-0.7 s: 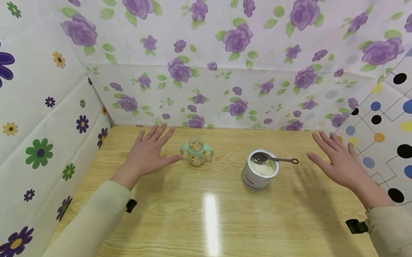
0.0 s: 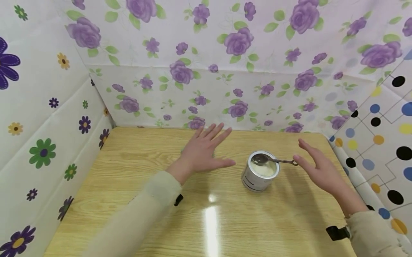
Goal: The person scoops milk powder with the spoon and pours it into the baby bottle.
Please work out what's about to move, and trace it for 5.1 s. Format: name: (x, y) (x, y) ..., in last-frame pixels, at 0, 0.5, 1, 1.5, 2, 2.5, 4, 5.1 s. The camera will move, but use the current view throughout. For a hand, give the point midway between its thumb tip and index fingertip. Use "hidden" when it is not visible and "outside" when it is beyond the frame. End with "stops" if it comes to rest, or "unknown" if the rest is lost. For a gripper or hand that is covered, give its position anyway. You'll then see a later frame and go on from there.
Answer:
left hand: (229, 145) (247, 159) (251, 164) (254, 166) (255, 166) unknown
right hand: (292, 148) (290, 155) (284, 160) (279, 163) (282, 155) (280, 146) (273, 161) (286, 157)

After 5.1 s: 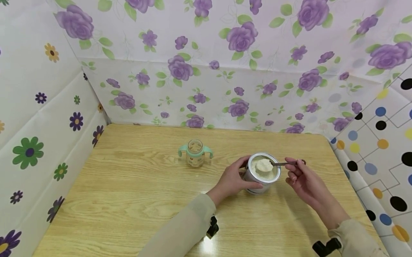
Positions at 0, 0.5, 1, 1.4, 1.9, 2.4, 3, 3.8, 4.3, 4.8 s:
left hand: (255, 169) (255, 169) (255, 169) (255, 169) (255, 169) (255, 170) (250, 168) (195, 147) (190, 145) (194, 149)

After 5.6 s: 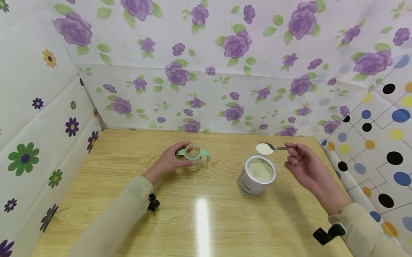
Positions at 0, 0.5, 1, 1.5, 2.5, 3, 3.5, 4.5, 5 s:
dark brown long-handled spoon: (279, 148) (233, 130) (209, 137) (204, 143) (200, 144) stops
right hand: (287, 144) (245, 125) (220, 130) (212, 136) (205, 132) (202, 131) (202, 136) (199, 139) (197, 137)

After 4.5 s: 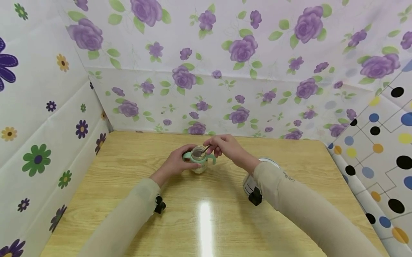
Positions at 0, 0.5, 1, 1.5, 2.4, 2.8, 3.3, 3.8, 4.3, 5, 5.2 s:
dark brown long-handled spoon: (205, 149) (205, 148) (205, 144) (206, 144) (239, 129) (277, 144) (277, 164) (275, 166) (277, 167) stops
left hand: (198, 155) (198, 155) (198, 155) (198, 155) (198, 155) (198, 155) (198, 155) (198, 155) (209, 142) (250, 165) (252, 169)
right hand: (205, 142) (204, 139) (207, 132) (208, 131) (247, 115) (284, 132) (282, 151) (279, 154) (282, 157) stops

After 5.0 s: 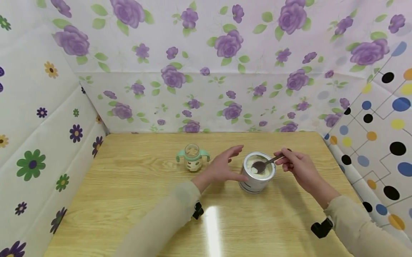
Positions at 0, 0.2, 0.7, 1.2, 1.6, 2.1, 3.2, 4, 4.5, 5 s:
dark brown long-handled spoon: (270, 161) (270, 161) (270, 161) (273, 159) (269, 160) (263, 164) (268, 163) stops
left hand: (242, 160) (245, 164) (251, 169) stops
right hand: (273, 152) (273, 152) (273, 154) (274, 154) (267, 156) (261, 161) (276, 158) stops

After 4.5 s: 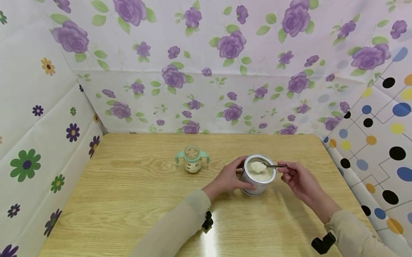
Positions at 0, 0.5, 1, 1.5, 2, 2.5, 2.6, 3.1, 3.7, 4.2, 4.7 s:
dark brown long-handled spoon: (273, 166) (272, 166) (273, 167) (272, 167) (272, 167) (272, 167) (272, 167) (272, 167) (272, 165) (264, 142) (220, 130)
left hand: (250, 171) (251, 171) (251, 171) (250, 171) (243, 163) (204, 147) (199, 146) (192, 150) (192, 154) stops
right hand: (279, 161) (278, 161) (280, 160) (279, 160) (279, 160) (279, 160) (279, 160) (279, 161) (280, 158) (273, 136) (231, 123)

